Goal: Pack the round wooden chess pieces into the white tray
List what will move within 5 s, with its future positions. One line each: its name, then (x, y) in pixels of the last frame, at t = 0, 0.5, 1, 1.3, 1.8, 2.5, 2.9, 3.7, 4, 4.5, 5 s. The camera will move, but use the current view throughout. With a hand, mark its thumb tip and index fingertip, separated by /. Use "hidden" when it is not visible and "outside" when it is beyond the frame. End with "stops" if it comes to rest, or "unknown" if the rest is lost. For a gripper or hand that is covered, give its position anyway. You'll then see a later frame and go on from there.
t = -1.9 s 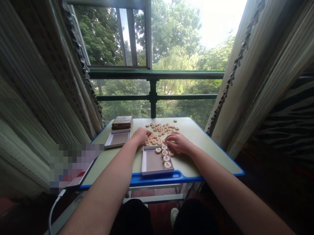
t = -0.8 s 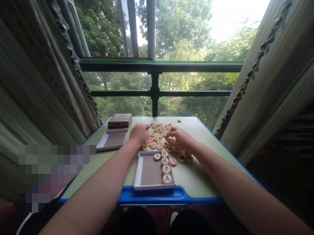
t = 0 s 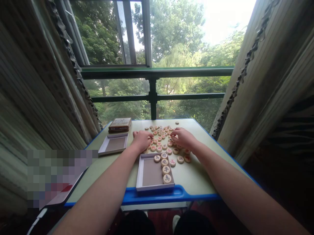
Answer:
left hand: (150, 138)/(154, 138) (152, 137)/(155, 137) (156, 135)/(156, 137) (157, 135)/(155, 140) (158, 136)/(157, 141) (162, 138)/(160, 136) (162, 137)/(161, 135) (162, 137)/(161, 132) (162, 135)/(162, 131) (161, 138)/(160, 132) (164, 138)/(158, 130)
right hand: (173, 136)/(171, 137) (175, 136)/(170, 136) (171, 139)/(167, 140) (165, 139)/(163, 133) (168, 138)/(165, 135) (163, 136)/(163, 134) (163, 137)/(161, 133) (162, 137)/(161, 131) (162, 137)/(162, 132) (162, 137)/(160, 132) (161, 135)/(161, 133)

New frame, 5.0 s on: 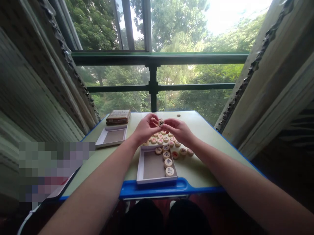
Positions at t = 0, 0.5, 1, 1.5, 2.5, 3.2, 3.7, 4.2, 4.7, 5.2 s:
round wooden chess piece: (161, 123) (161, 125) (160, 133) (158, 146) (157, 150) stops
left hand: (165, 130)/(159, 122) (163, 131)/(162, 124) (159, 139)/(160, 132) (156, 149)/(157, 144) (156, 152)/(155, 146) (156, 153)/(156, 147) (156, 150)/(156, 145) (156, 128)/(155, 126) (156, 127)/(157, 127) (156, 128)/(157, 129)
right hand: (162, 127)/(162, 125) (163, 126)/(162, 126) (160, 136)/(161, 133) (159, 148)/(160, 145) (159, 151)/(158, 147) (160, 150)/(158, 148) (161, 146)/(159, 145) (165, 129)/(164, 129) (164, 128)/(162, 129) (169, 127)/(169, 129)

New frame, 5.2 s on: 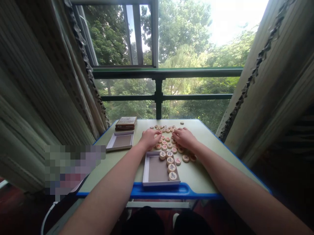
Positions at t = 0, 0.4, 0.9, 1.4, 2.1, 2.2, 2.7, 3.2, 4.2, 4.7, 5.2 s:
round wooden chess piece: hidden hidden (165, 132) (166, 132) (166, 131) (164, 130) (161, 145) (163, 152) (159, 162) stops
left hand: (161, 135)/(161, 135) (160, 134)/(160, 134) (166, 137)/(166, 133) (166, 136)/(165, 132) (164, 136)/(164, 130) (162, 136)/(161, 131) (160, 152)/(159, 146) (164, 158)/(162, 152) (160, 169)/(159, 164) stops
right hand: (172, 134)/(172, 136) (173, 135)/(170, 133) (167, 135)/(167, 133) (169, 135)/(166, 131) (168, 135)/(167, 133) (170, 132)/(169, 131) (167, 151)/(164, 146) (165, 156)/(164, 153) (172, 146)/(172, 150) (172, 146)/(173, 151) (177, 142)/(174, 148)

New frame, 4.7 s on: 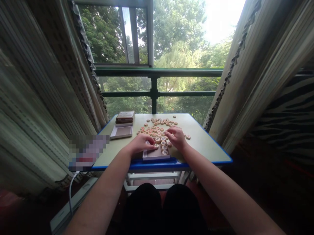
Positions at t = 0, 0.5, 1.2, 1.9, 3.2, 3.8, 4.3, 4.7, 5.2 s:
left hand: (156, 148)/(155, 145) (157, 148)/(155, 146) (157, 146)/(156, 146) (157, 147)/(156, 146) (155, 137)/(151, 140) (141, 136)/(147, 132) stops
right hand: (165, 131)/(165, 135) (169, 128)/(167, 133) (169, 127)/(169, 134) (169, 128)/(169, 135) (173, 130)/(172, 129) (169, 133)/(167, 132) (169, 133)/(166, 131) (169, 133)/(166, 134) (166, 133)/(165, 133)

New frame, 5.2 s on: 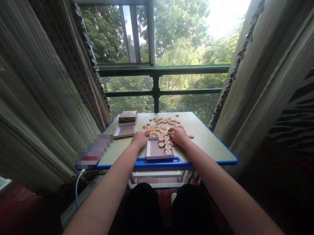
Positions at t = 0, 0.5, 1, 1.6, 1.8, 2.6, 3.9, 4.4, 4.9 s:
round wooden chess piece: hidden hidden (151, 135) (155, 133) (155, 133) (161, 132) (160, 133) stops
left hand: (143, 136)/(150, 131) (144, 136)/(153, 132) (148, 135)/(153, 137) (156, 133)/(157, 132) (155, 133)/(157, 132) (160, 134)/(163, 131) (161, 136)/(161, 133) stops
right hand: (169, 132)/(168, 132) (169, 132)/(167, 132) (169, 131)/(167, 130) (168, 130)/(168, 130) (167, 129)/(166, 129) (163, 133)/(162, 133) (164, 136)/(163, 134) stops

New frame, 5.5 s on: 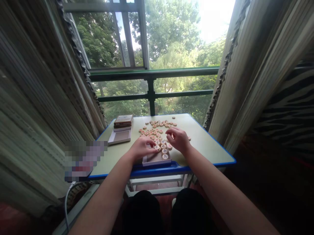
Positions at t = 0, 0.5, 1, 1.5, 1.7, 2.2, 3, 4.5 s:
round wooden chess piece: hidden hidden hidden hidden hidden hidden (163, 133) (156, 138)
left hand: (158, 149)/(155, 146) (158, 150)/(156, 146) (156, 148)/(156, 147) (159, 149)/(156, 147) (159, 149)/(156, 147) (158, 149)/(156, 147) (156, 142)/(154, 142) (156, 141)/(155, 137)
right hand: (169, 133)/(166, 134) (168, 132)/(166, 133) (170, 132)/(168, 133) (167, 134)/(162, 134) (166, 136)/(161, 137) (165, 135)/(164, 136) (163, 134)/(163, 131) (158, 139)/(157, 137)

